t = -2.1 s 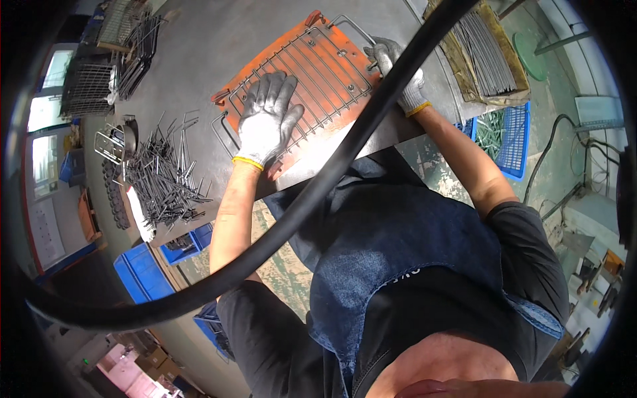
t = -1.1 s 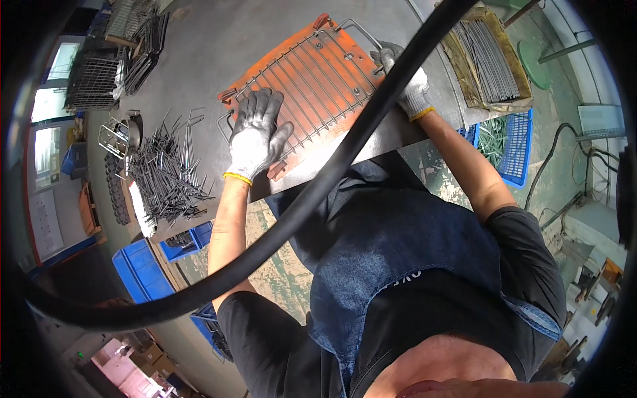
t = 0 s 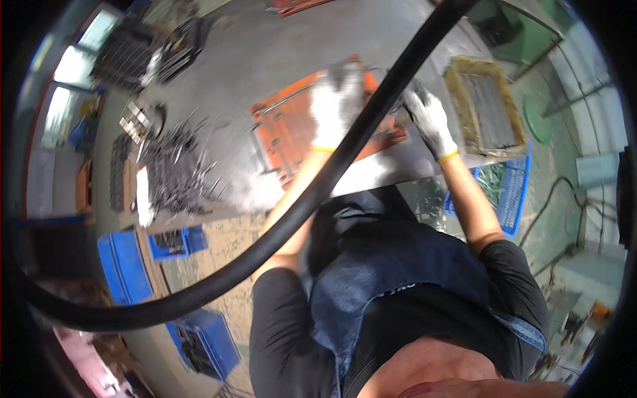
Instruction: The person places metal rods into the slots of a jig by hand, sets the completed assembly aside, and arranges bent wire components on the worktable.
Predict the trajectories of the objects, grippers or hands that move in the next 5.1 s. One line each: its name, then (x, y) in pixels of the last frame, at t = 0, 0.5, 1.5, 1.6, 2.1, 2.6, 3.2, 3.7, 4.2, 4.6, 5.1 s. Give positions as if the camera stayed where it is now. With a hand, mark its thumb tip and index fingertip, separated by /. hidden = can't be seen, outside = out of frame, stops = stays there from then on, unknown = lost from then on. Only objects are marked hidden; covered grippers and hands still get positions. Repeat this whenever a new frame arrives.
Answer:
bent metal wire: hidden (210, 145) (326, 111) (346, 105) (365, 104) hidden hidden hidden hidden hidden hidden
bent metal wire: hidden hidden hidden hidden hidden hidden hidden (185, 155) (264, 150) (283, 146) (279, 133)
left hand: (353, 67)/(347, 69) (218, 136)/(215, 136) (331, 119)/(338, 123) (360, 117)/(363, 125) (377, 108)/(360, 92) (374, 106)/(367, 90) (205, 132)/(201, 138) (185, 153)/(191, 158) (240, 136)/(252, 127) (290, 146)/(297, 148) (294, 137)/(288, 123)
right hand: (407, 93)/(403, 86) (496, 96)/(501, 88) (341, 158)/(337, 136) (369, 146)/(367, 133) (387, 130)/(386, 130) (390, 127)/(400, 105) (400, 118)/(396, 107) (398, 119)/(394, 108) (356, 160)/(345, 158) (316, 160)/(313, 156) (310, 181)/(298, 166)

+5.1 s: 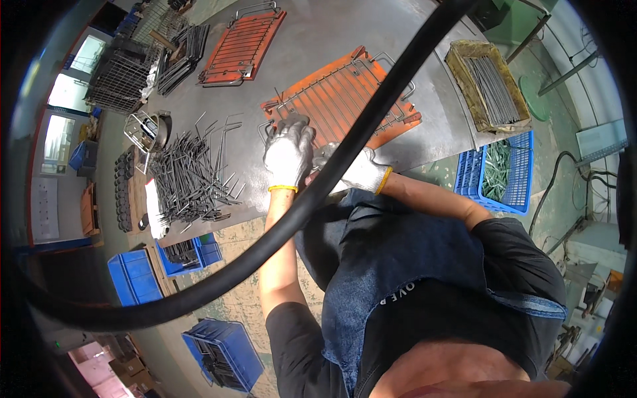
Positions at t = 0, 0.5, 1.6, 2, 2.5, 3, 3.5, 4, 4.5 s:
orange jig with wire rack: (338, 109) (338, 109) (338, 109) (336, 114) (352, 104) outside stops
orange jig with metal clamps: (241, 48) (241, 48) (241, 48) (241, 48) (241, 48) (241, 48) (248, 52) (322, 77) (327, 112)
left hand: (310, 131)/(301, 118) (316, 142)/(308, 122) (309, 149)/(299, 142) (268, 140)/(250, 135) (321, 156)/(335, 164) (296, 62)/(309, 69) (241, 79)/(251, 73) (290, 124)/(302, 127) (275, 166)/(283, 160)
right hand: (328, 175)/(314, 161) (323, 173)/(317, 161) (295, 123)/(291, 111) (323, 123)/(312, 105) (408, 152)/(403, 138) (406, 148)/(399, 129) (405, 154)/(400, 136) (394, 143)/(390, 126) (465, 85)/(473, 81)

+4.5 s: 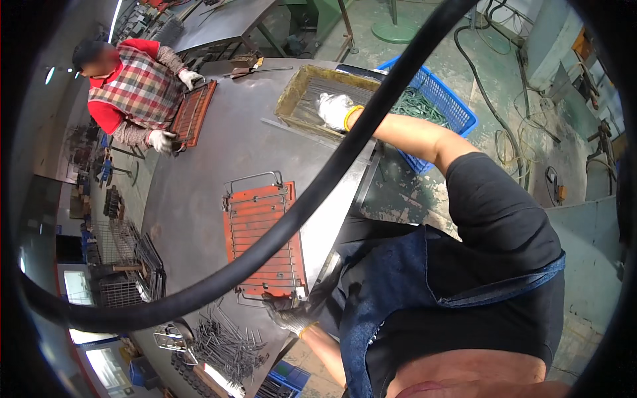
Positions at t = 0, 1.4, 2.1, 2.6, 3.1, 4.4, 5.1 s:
orange jig with metal clamps: (263, 239) (265, 254) (265, 244) (254, 250) stops
bundle of straight metal rods: hidden (324, 92) (307, 77) (267, 247) (268, 252) (253, 229) (253, 239)
left hand: (266, 303)/(268, 293) (258, 315)/(269, 319) (241, 301)/(242, 296) (274, 245)/(266, 233) (275, 254)/(265, 242) (252, 223)/(258, 215) (257, 218)/(242, 210)
right hand: (321, 116)/(324, 104) (329, 94)/(333, 91) (301, 86)/(289, 94) (294, 249)/(288, 246) (288, 248)/(286, 246) (271, 239)/(268, 245) (275, 234)/(273, 243)

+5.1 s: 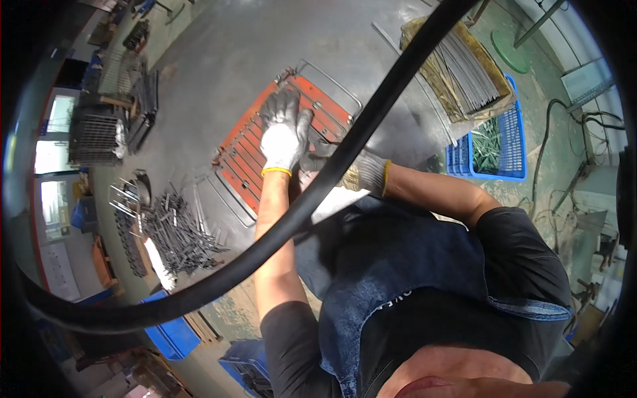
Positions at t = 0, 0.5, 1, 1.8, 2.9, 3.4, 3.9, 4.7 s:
bundle of straight metal rods: (297, 134) (300, 139) (286, 149) stops
left hand: (308, 113)/(295, 94) (319, 122)/(314, 98) (304, 143)/(295, 120) (264, 178)/(254, 155) (244, 115)/(236, 121) (252, 102)/(261, 95) (218, 188)/(208, 187) (207, 164)/(223, 157)
right hand: (324, 144)/(314, 151) (343, 99)/(346, 80) (343, 95)/(341, 83) (349, 88)/(345, 80) (349, 96)/(347, 84) (349, 93)/(344, 77) (454, 53)/(451, 40) (337, 172)/(330, 166)

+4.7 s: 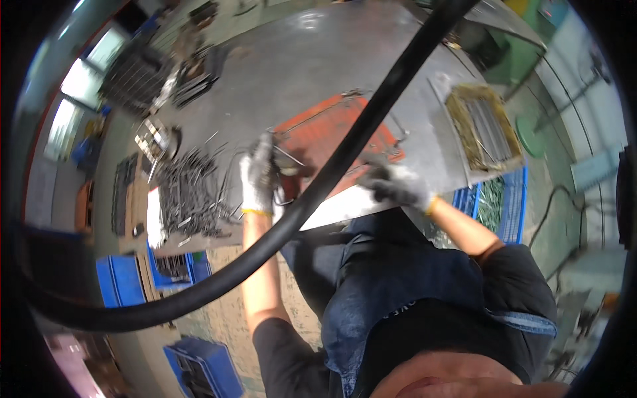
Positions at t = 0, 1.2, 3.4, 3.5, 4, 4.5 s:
bent metal wire: (287, 154) (364, 130) hidden hidden hidden hidden
bent metal wire: hidden hidden (232, 176) (304, 189) (312, 179) (312, 179)
left hand: (263, 134)/(277, 136) (370, 128)/(362, 115) (216, 169)/(228, 168) (278, 168)/(287, 167) (327, 173)/(318, 162) (327, 180)/(322, 160)
right hand: (376, 178)/(368, 175) (397, 146)/(406, 131) (392, 187)/(382, 177) (357, 202)/(347, 194) (342, 219)/(333, 210) (335, 222)/(331, 213)

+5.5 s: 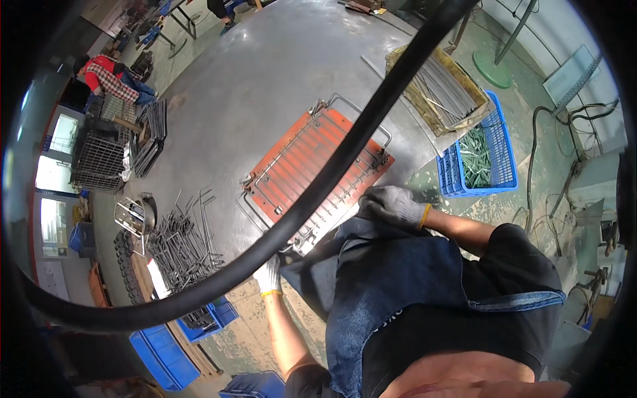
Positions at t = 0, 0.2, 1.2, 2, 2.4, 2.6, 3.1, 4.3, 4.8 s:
orange jig with metal clamps: (317, 177) (317, 161) (285, 70) stops
bundle of straight metal rods: (317, 177) (317, 161) (285, 70) stops
small bunch of bent wires: hidden hidden (195, 233) (200, 220) (205, 213) (201, 215) (206, 214) (222, 205) (220, 213)
left hand: (266, 235)/(271, 241) (279, 226)/(288, 227) (250, 236)/(239, 232) (199, 238)/(198, 243) (199, 229)/(197, 235) (197, 228)/(195, 234) (205, 231)/(195, 240) (217, 225)/(213, 232) (220, 256)/(215, 261)
right hand: (364, 207)/(363, 205) (356, 181)/(356, 176) (351, 128)/(346, 127) (350, 127)/(348, 125) (350, 129)/(347, 127) stops

